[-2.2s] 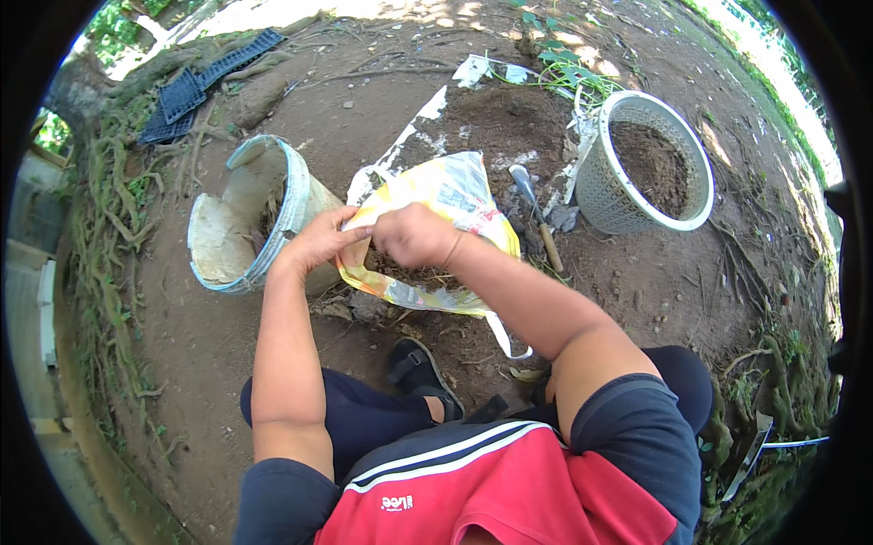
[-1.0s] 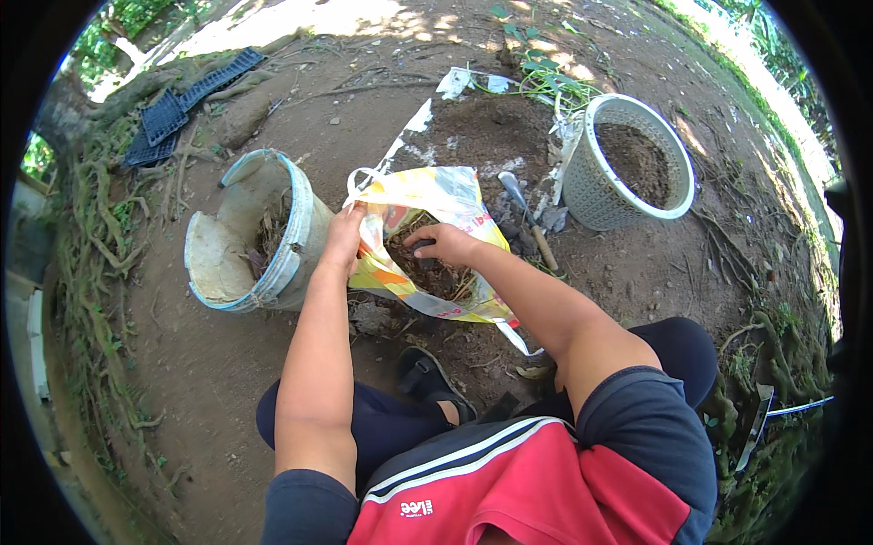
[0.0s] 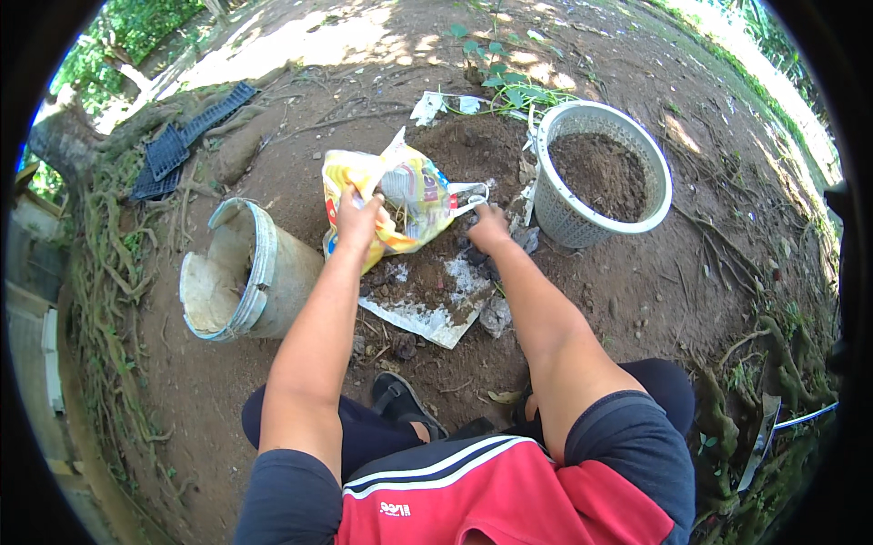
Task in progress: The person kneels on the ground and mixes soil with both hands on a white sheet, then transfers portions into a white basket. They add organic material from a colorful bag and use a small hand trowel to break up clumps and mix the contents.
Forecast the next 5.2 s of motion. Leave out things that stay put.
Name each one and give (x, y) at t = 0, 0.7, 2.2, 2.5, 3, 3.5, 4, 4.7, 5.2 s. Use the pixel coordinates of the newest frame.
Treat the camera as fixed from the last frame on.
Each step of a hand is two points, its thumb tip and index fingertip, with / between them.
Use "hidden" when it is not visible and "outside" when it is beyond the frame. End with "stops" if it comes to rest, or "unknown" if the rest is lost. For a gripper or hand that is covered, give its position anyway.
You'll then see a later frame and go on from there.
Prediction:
yellow printed plastic bag: (389, 202) (408, 215) (394, 177) (389, 157) (370, 144) (360, 140) (355, 152) (318, 141) (285, 130)
left hand: (375, 194)/(360, 183) (333, 235)/(338, 253) (348, 131)/(349, 129) (335, 131)/(333, 123) (294, 129)/(293, 122) (283, 132)/(281, 128) (270, 145)/(270, 142) (238, 150)/(245, 147) (298, 163)/(280, 164)
right hand: (459, 233)/(472, 206) (448, 202)/(440, 195) (424, 254)/(421, 255) (411, 248)/(411, 250) (407, 237)/(407, 240) (421, 211)/(423, 214) (420, 218)/(425, 220) (459, 248)/(460, 249) (446, 246)/(442, 241)

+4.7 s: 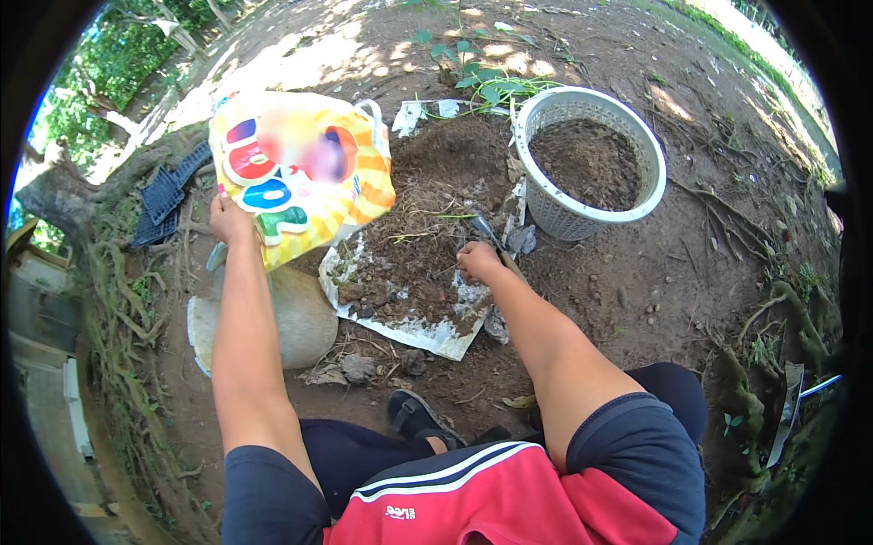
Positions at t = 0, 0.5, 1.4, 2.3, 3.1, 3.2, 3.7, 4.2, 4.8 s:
yellow printed plastic bag: (300, 170) (269, 163) (293, 184) stops
small bunch of green stems: hidden hidden (406, 218) (396, 275) (393, 274) (393, 267) (400, 272) (411, 286) (400, 280)
green plant stem: (454, 215) (454, 215) (454, 215) (414, 174) (387, 220) (385, 195) (399, 243) (411, 278) (391, 266)
left hand: (221, 194)/(228, 190) (284, 195)/(267, 198) (416, 223)/(416, 218) (413, 278)/(412, 274) (416, 275)/(410, 273) (410, 261)/(411, 266) (403, 258)/(410, 256) (407, 287)/(403, 284) (403, 272)/(411, 267)
right hand: (456, 257)/(458, 258) (442, 257)/(438, 253) (415, 208)/(410, 200) (430, 190)/(434, 187) (410, 223)/(407, 221) (405, 212)/(405, 210) (416, 249)/(413, 250) (443, 208)/(438, 198) (418, 281)/(421, 281)

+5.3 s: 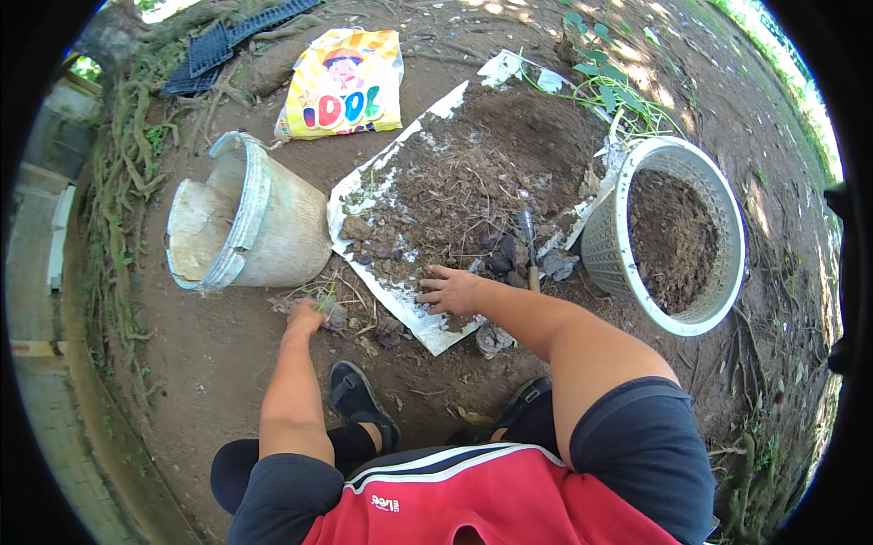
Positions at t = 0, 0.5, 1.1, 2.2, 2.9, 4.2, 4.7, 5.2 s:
hand trowel with wooden handle: (531, 253) (531, 253) (531, 253) (525, 257) (533, 252) (577, 239) stops
left hand: (325, 317)/(311, 299) (364, 243)/(361, 235) (360, 232)/(362, 226) (389, 241)/(389, 235) (358, 230)/(358, 214) (513, 259)/(524, 250) (426, 262)/(430, 252) (479, 292)/(497, 272)
right hand: (451, 307)/(431, 311) (463, 233)/(457, 231) (505, 218)/(497, 211) (540, 305)/(540, 302) (531, 306)/(545, 304) (555, 264)/(563, 244) (554, 264)/(558, 243) (567, 270)/(565, 254)

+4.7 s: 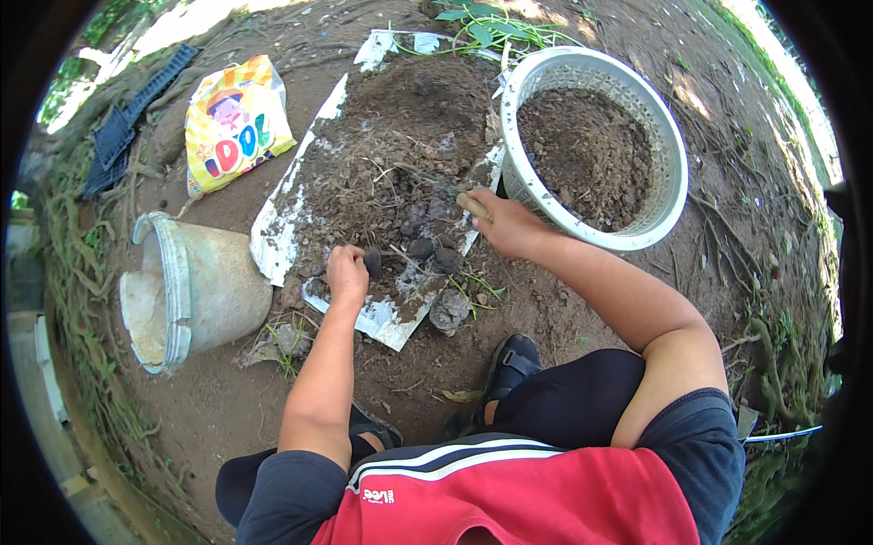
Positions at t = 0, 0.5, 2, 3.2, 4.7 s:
hand trowel with wooden handle: (450, 193) (456, 193) (443, 178) (439, 182) (356, 299)
rough gray lump: (449, 312) (449, 312) (449, 312) (418, 298) (363, 317)
dark round soil clump: (371, 262) hidden hidden hidden (348, 262)
left hand: (359, 263)/(360, 253) (420, 274)/(430, 248) (439, 229)/(442, 214) (407, 325)/(416, 298) (351, 267)/(342, 262)
right hand: (477, 221)/(476, 199) (492, 222)/(486, 207) (464, 212)/(466, 208) (462, 213)/(462, 208) (382, 327)/(378, 309)

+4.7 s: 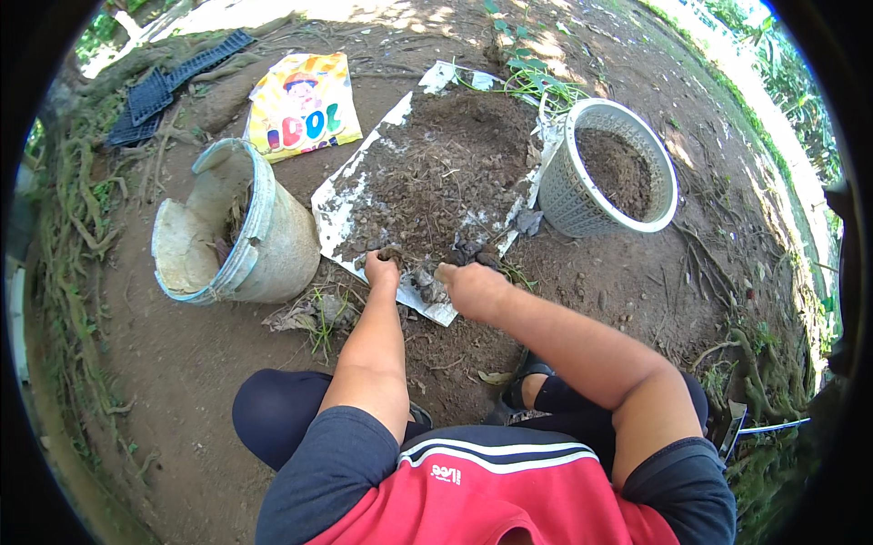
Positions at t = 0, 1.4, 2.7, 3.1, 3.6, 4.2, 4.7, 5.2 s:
hand trowel with wooden handle: (423, 266) (419, 247) (412, 248) (415, 251) (409, 242) stops
right hand: (451, 287)/(443, 276) (462, 286)/(451, 258) (435, 282)/(434, 260) (445, 286)/(439, 261) (433, 272)/(425, 248) stops

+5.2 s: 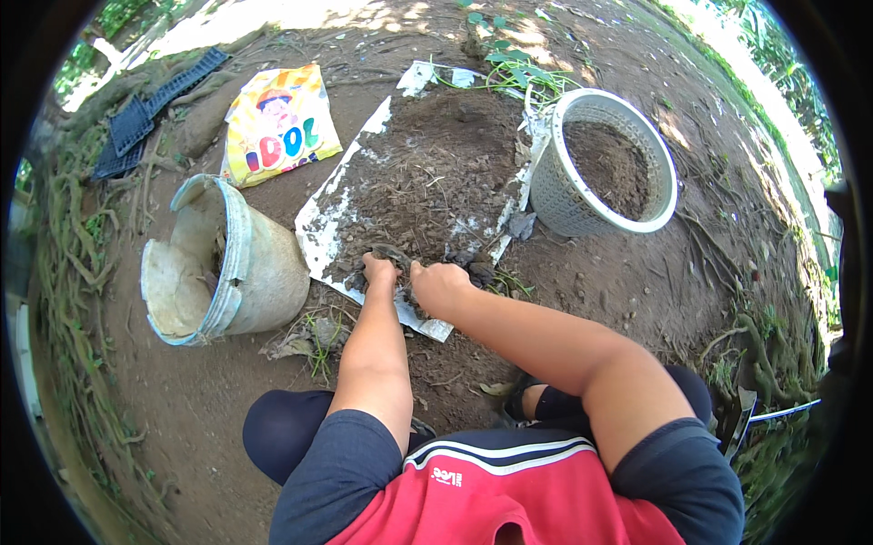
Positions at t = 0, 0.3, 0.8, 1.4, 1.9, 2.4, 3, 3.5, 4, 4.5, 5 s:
right hand: (427, 289)/(421, 267) (440, 307)/(432, 279) (429, 295)/(420, 269) (412, 288)/(414, 268) (437, 306)/(425, 275) (432, 292)/(425, 268) (434, 298)/(429, 270) (438, 313)/(429, 280) (444, 317)/(431, 283) (451, 297)/(443, 274) (432, 304)/(432, 279)

